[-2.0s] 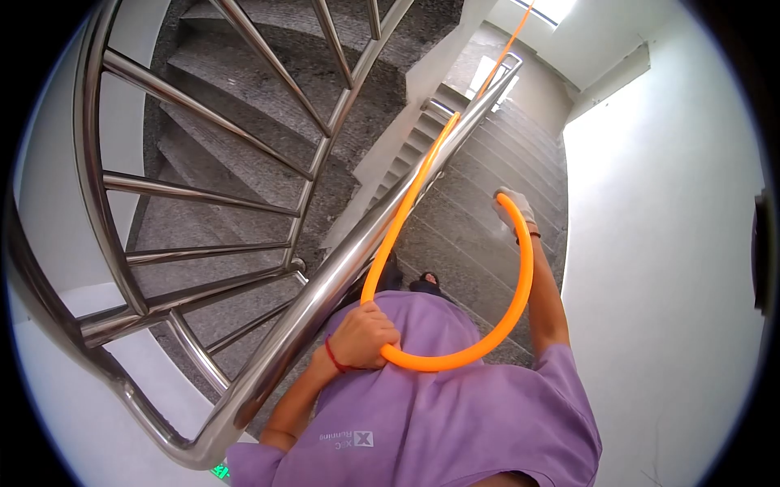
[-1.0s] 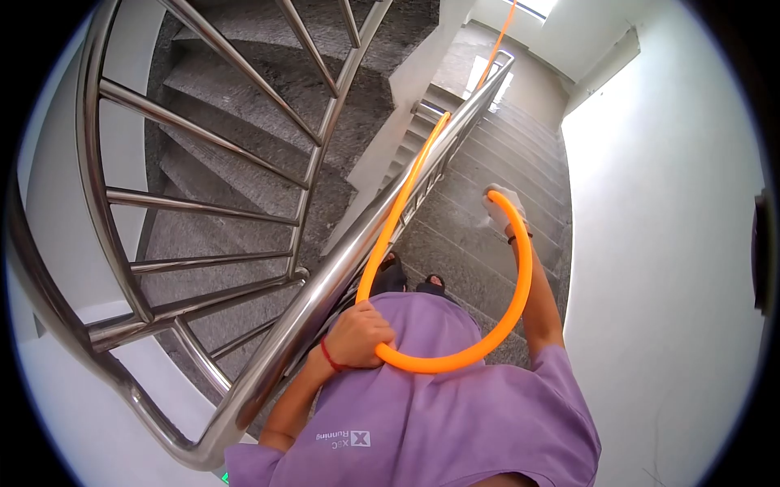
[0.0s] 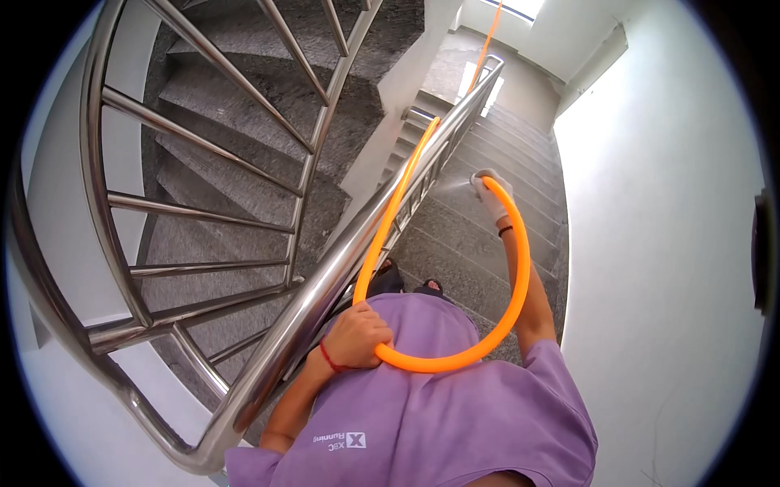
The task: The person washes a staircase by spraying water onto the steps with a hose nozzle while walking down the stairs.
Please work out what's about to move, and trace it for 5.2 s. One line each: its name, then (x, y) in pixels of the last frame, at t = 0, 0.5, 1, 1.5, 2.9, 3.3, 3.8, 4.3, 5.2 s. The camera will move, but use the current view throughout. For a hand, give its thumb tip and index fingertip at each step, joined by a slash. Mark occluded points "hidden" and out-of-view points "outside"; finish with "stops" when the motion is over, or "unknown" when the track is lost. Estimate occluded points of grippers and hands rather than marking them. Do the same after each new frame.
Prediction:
orange hose with spray nozzle: (486, 347) (481, 354) (493, 359) (502, 355) (485, 360) (497, 364) (497, 357) (472, 355) (467, 341)
left hand: (385, 346)/(382, 345) (391, 348)/(390, 348) (400, 353)/(397, 352) (403, 353)/(400, 353) (409, 355)/(406, 354) (411, 356)/(407, 356) (401, 353)/(398, 352) unknown
right hand: (479, 181)/(479, 178) (499, 196)/(500, 192) (521, 208)/(521, 204) (523, 206)/(525, 201) (525, 221)/(527, 218) (504, 211)/(503, 208) (487, 217)/(485, 214) (466, 220)/(465, 218) (432, 198)/(431, 195)

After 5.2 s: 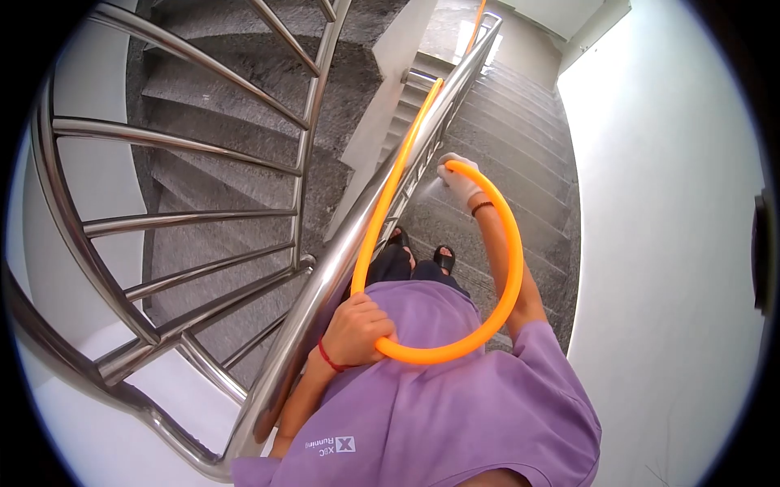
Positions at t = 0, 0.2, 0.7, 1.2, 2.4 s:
orange hose with spray nozzle: (490, 329) (479, 319) (469, 310) stops
left hand: (391, 338)/(384, 338) (383, 335)/(376, 334) (373, 330)/(366, 331) stops
right hand: (443, 168)/(442, 164) (429, 164)/(427, 160) (421, 174)/(421, 169) (413, 177)/(412, 173) (415, 186)/(415, 183)

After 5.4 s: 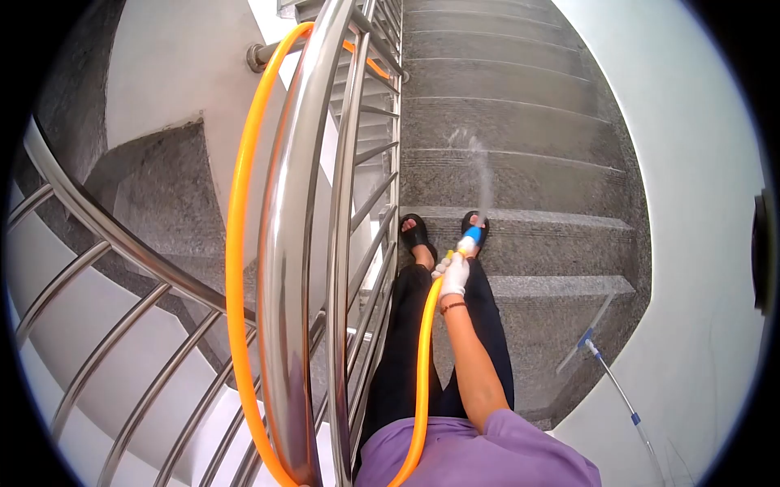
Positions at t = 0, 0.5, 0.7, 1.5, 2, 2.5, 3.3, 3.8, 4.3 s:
orange hose with spray nozzle: hidden (456, 435) (492, 440) (524, 456) (556, 448) (562, 393) (600, 338) (606, 334) (618, 301)

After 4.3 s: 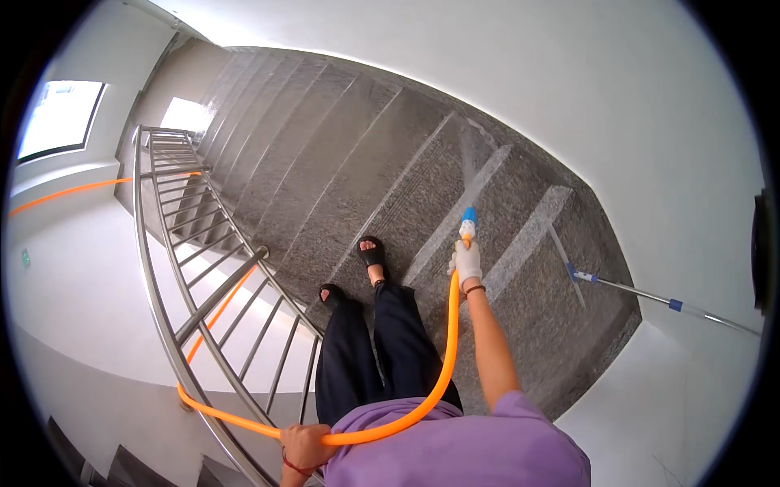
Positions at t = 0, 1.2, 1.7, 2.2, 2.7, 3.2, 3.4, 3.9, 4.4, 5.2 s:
orange hose with spray nozzle: (431, 402) (431, 394) (258, 429) (334, 406) (354, 434) (334, 439) (330, 439) (320, 431) (322, 430) (342, 429)
left hand: (342, 436)/(327, 440) (334, 448)/(327, 445) (327, 485)/(322, 482) (336, 474)/(335, 470) (335, 481)/(330, 481) (326, 481)/(322, 479) (320, 476)/(321, 477) (320, 474)/(319, 474) (323, 474)/(319, 474) (332, 473)/(326, 475)
right hand: (459, 243)/(459, 245) (450, 250)/(451, 257) (345, 338)/(349, 342) (299, 361)/(303, 365) (298, 360)/(302, 364) (282, 370)/(285, 374) (276, 363)/(278, 368) (274, 349)/(276, 353) (279, 325)/(280, 330) (283, 324)/(286, 331)

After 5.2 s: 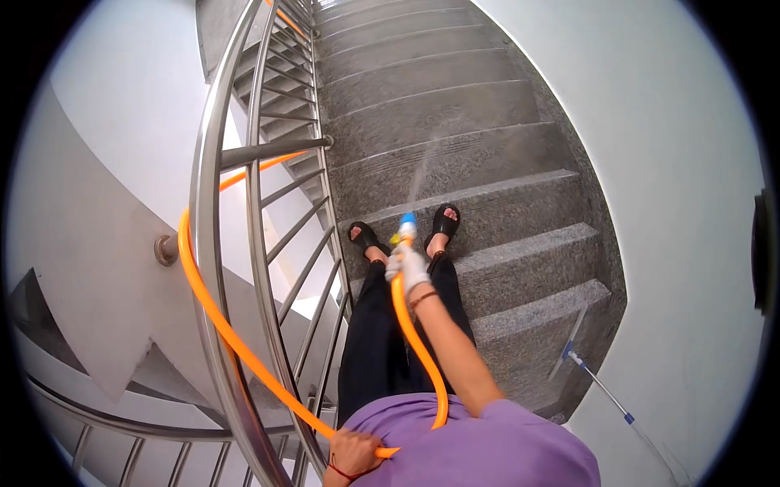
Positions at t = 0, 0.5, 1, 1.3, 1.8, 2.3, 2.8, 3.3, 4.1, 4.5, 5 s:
orange hose with spray nozzle: (441, 399) (450, 396) (465, 392) (428, 406) (433, 399) (412, 397) (434, 392) (502, 401) (491, 455) (490, 458) (506, 306)
left hand: (387, 449)/(374, 449) (395, 443)/(383, 443) (407, 440)/(392, 438) (375, 471)/(365, 467) (378, 461)/(369, 459) (364, 469)/(362, 463) (381, 458)/(370, 455) (438, 463)/(403, 467) outside outside (522, 314)/(462, 282)
right hand: (401, 241)/(400, 251) (418, 230)/(418, 239) (498, 214)/(494, 221) (409, 246)/(405, 257) (432, 244)/(429, 251) (370, 257)/(373, 270) (425, 231)/(424, 245) (506, 238)/(501, 248) (557, 302)/(552, 313) (548, 326)/(542, 336) (534, 224)/(529, 229)

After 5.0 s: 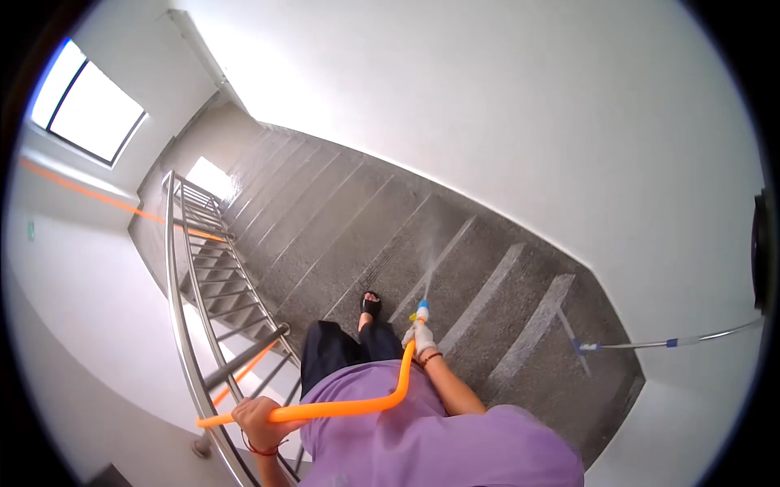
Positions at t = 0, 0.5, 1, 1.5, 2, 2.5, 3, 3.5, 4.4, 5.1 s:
orange hose with spray nozzle: (384, 402) (377, 388) (364, 417) (356, 406) (359, 419) (364, 418) (338, 415) (293, 418) (263, 400) (260, 396)
left hand: (314, 418)/(274, 416) (310, 384)/(276, 369) (293, 401)/(262, 376) (282, 404)/(252, 381) (278, 415)/(249, 391) (283, 426)/(249, 409) (262, 448)/(239, 449) (228, 440)/(216, 439) (219, 426)/(209, 428) (219, 426)/(210, 428)
right hand: (414, 318)/(412, 325) (420, 290)/(416, 298) (403, 321)/(402, 330) (416, 312)/(411, 323) (406, 322)/(405, 332) (407, 308)/(404, 318) (335, 296)/(338, 304) (282, 366)/(285, 368) (261, 350)/(264, 352) (262, 344)/(263, 347)

